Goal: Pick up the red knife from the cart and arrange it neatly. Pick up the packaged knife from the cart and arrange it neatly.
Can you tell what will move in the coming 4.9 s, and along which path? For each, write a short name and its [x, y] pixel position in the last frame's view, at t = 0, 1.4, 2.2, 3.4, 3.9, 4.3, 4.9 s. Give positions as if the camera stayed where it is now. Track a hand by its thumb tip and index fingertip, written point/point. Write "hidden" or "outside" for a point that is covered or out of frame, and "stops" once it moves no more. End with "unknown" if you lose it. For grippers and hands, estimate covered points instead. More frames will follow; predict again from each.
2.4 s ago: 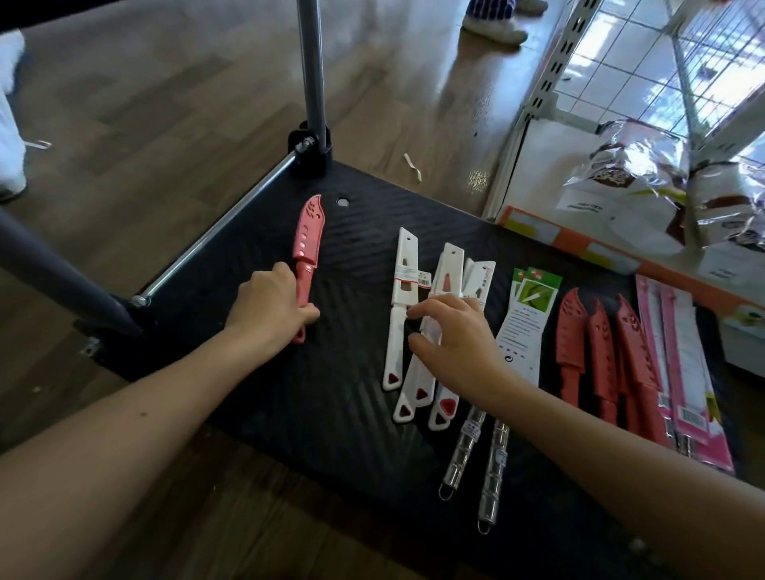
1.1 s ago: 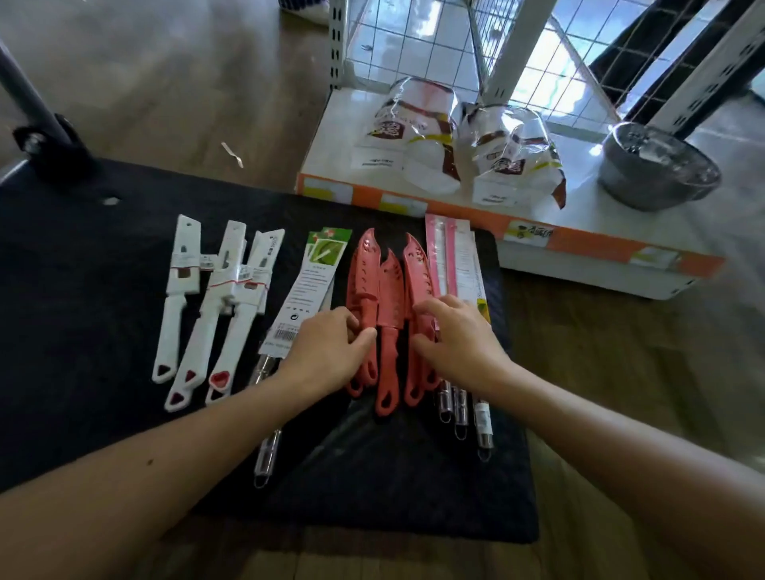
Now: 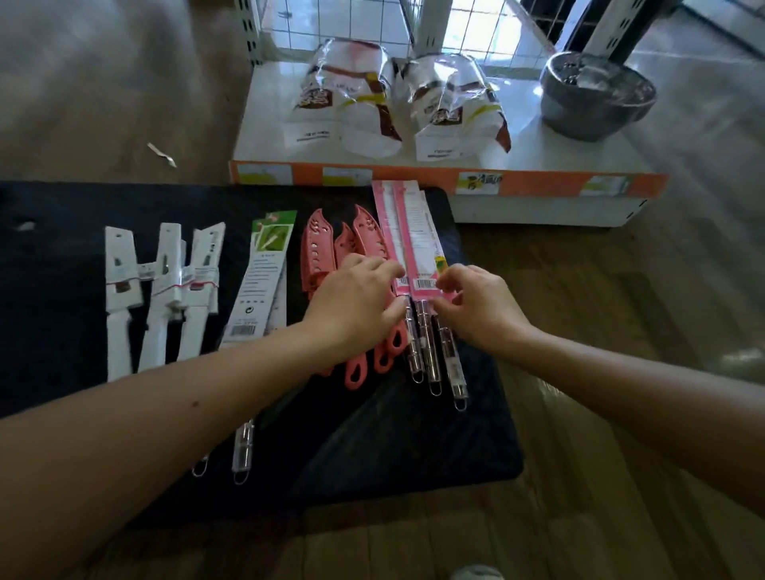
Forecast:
steel knife in pink packaging: [421, 273] [438, 270] outside hidden hidden hidden hidden
steel knife in pink packaging with fruit picture: [441, 273] [462, 290] outside hidden hidden hidden hidden
left hand: [409, 289]/[406, 258] [464, 320]/[460, 328] outside unknown
right hand: [428, 288]/[432, 280] [457, 323]/[451, 324] outside unknown

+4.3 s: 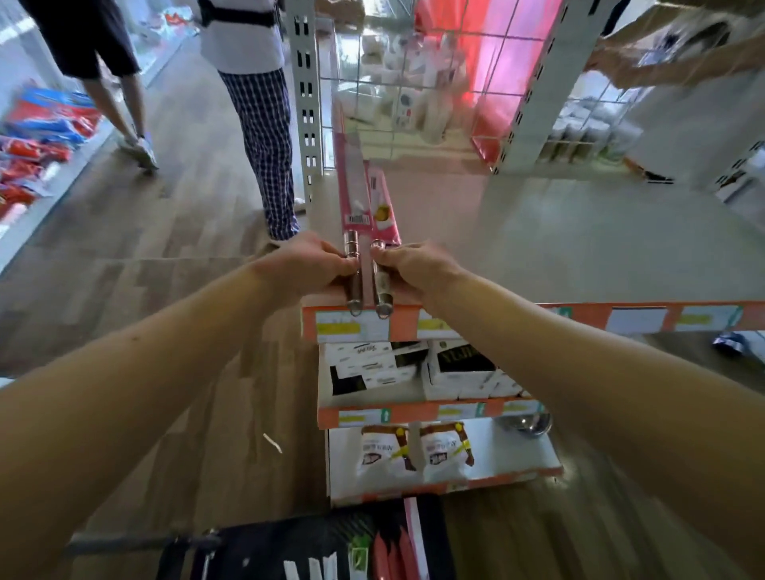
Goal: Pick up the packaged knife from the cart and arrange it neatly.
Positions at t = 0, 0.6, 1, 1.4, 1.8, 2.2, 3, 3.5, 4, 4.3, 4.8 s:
steel knife in pink packaging: [355, 215] [342, 231] [343, 232] [342, 225] stops
steel knife in pink packaging: [416, 544] [416, 544] [416, 544] [416, 544] [416, 544] [416, 544] [416, 544] [416, 544] [418, 553] [416, 555] [444, 542]
left hand: [359, 262]/[358, 277] [335, 269]/[335, 284] [341, 265]/[341, 280] [345, 252]/[340, 272] [371, 268]/[366, 267] [470, 485]/[466, 477] outside outside outside outside outside
right hand: [364, 255]/[367, 264] [355, 249]/[358, 261] [357, 248]/[363, 255] [356, 249]/[362, 256] [417, 275]/[413, 269] [515, 492]/[497, 466] outside outside outside outside outside

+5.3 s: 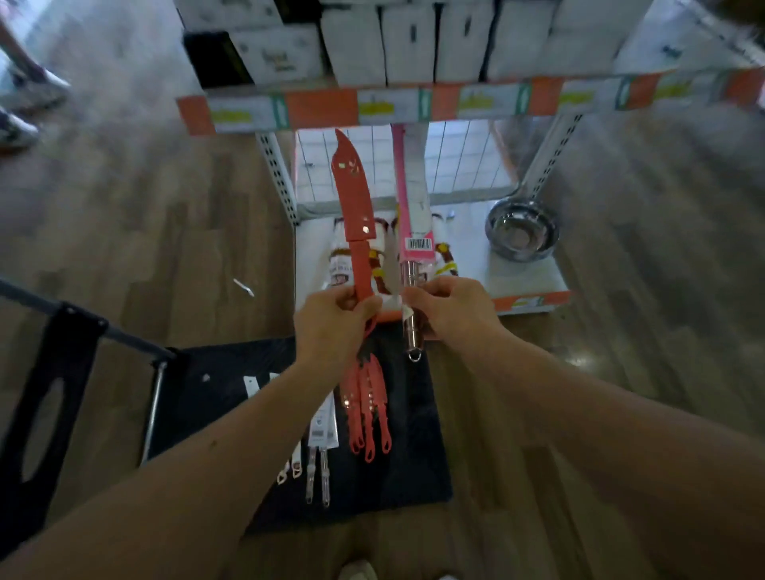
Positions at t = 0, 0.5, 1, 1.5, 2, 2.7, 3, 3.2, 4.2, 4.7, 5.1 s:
red sheathed knife: [357, 234] [320, 80] outside outside outside outside outside outside outside outside outside
steel knife in pink packaging: [416, 237] [434, 102] outside outside outside outside outside outside outside stops
left hand: [379, 291]/[376, 287] [345, 136]/[333, 147] unknown
right hand: [397, 282]/[403, 296] [454, 115]/[466, 156] unknown

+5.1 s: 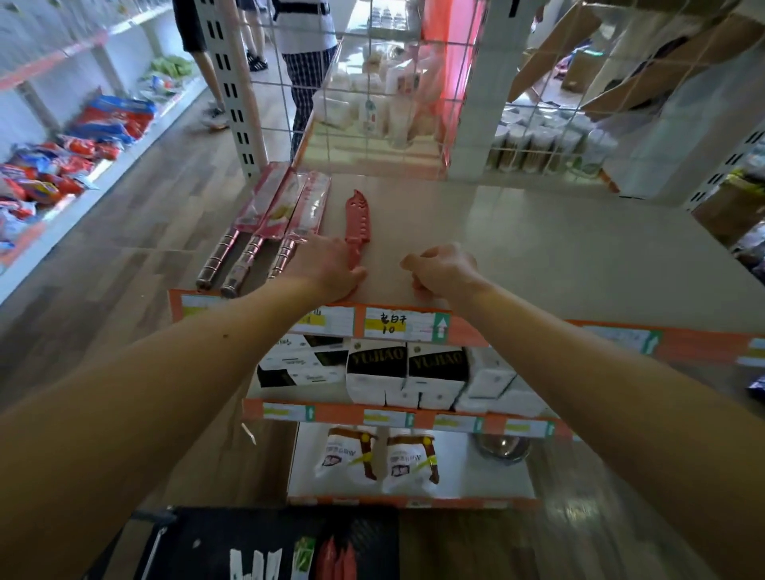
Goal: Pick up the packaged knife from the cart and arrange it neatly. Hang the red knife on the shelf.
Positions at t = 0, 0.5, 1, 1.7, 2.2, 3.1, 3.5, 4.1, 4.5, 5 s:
red sheathed knife: [339, 567] [339, 567] [339, 567] [339, 567] [339, 567] [353, 573] [354, 546] [370, 465] [365, 361] [378, 245]
red sheathed knife: [349, 563] [349, 563] [349, 563] [349, 563] [349, 563] [367, 572] [387, 557] [423, 480] [428, 383] [437, 261]
left hand: [369, 256]/[346, 260] [354, 249]/[328, 238] [280, 366]/[272, 341] outside outside outside outside outside [356, 571]/[357, 534] [369, 321]/[366, 322]
right hand: [404, 257]/[410, 276] [405, 268]/[412, 260] [343, 402]/[354, 391] outside outside outside outside outside [405, 576]/outside [413, 336]/[421, 335]

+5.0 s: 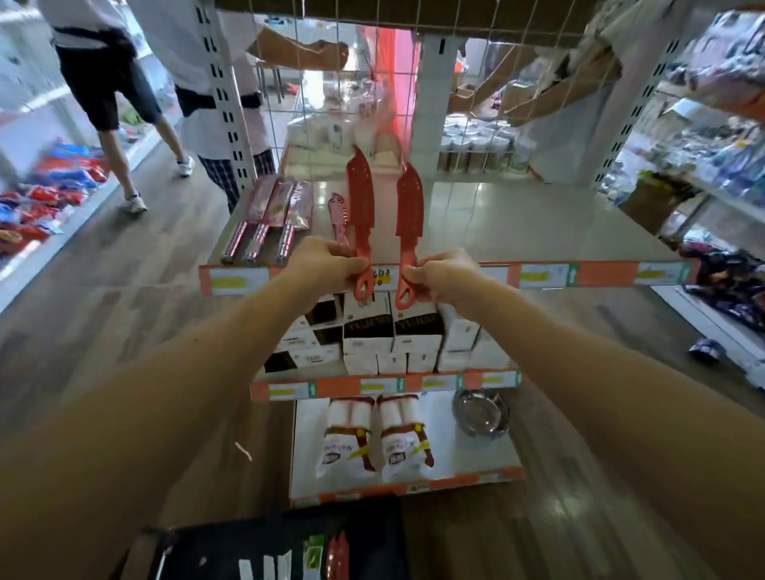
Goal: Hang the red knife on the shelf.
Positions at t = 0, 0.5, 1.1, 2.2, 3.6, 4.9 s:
red sheathed knife: [361, 225] [369, 208] [361, 224] stops
red sheathed knife: [409, 234] [397, 209] [384, 225] stops
left hand: [365, 262]/[363, 264] [379, 223]/[367, 225] [369, 236]/[356, 241] [376, 237]/[363, 237] [346, 223]/[340, 218] [322, 498]/[310, 466]
right hand: [398, 270]/[404, 275] [398, 231]/[400, 236] [380, 239]/[392, 242] [382, 239]/[381, 226] [390, 221]/[384, 216] [414, 470]/[408, 436]

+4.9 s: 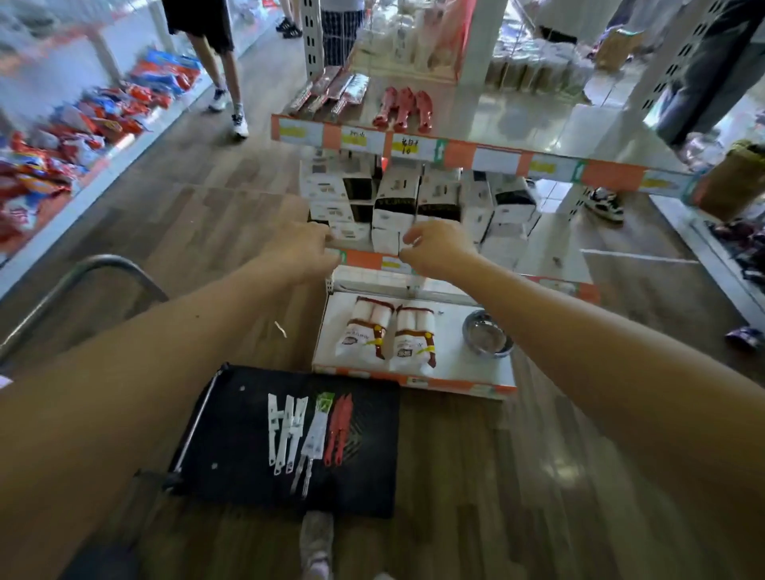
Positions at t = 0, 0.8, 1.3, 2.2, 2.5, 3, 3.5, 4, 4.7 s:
red sheathed knife: [343, 429] [343, 429] [343, 429] [348, 426] [358, 413] [391, 333] [438, 256] [516, 203] [501, 154]
red sheathed knife: [333, 431] [333, 431] [333, 431] [338, 427] [343, 418] [359, 330] [402, 251] [443, 189] [457, 138]
left hand: [338, 251]/[333, 242] [308, 387]/[305, 387] [331, 452]/[325, 452] [338, 444]/[334, 447] [341, 435]/[339, 435] [359, 357]/[358, 353] [409, 292]/[407, 286] [484, 227]/[473, 229] [493, 141]/[488, 146]
right hand: [401, 243]/[403, 234] [356, 384]/[362, 382] [350, 438]/[356, 437] [338, 438]/[340, 442] [346, 426]/[349, 427] [376, 350]/[380, 352] [429, 280]/[433, 284] [532, 233]/[530, 237] [521, 148]/[518, 158]

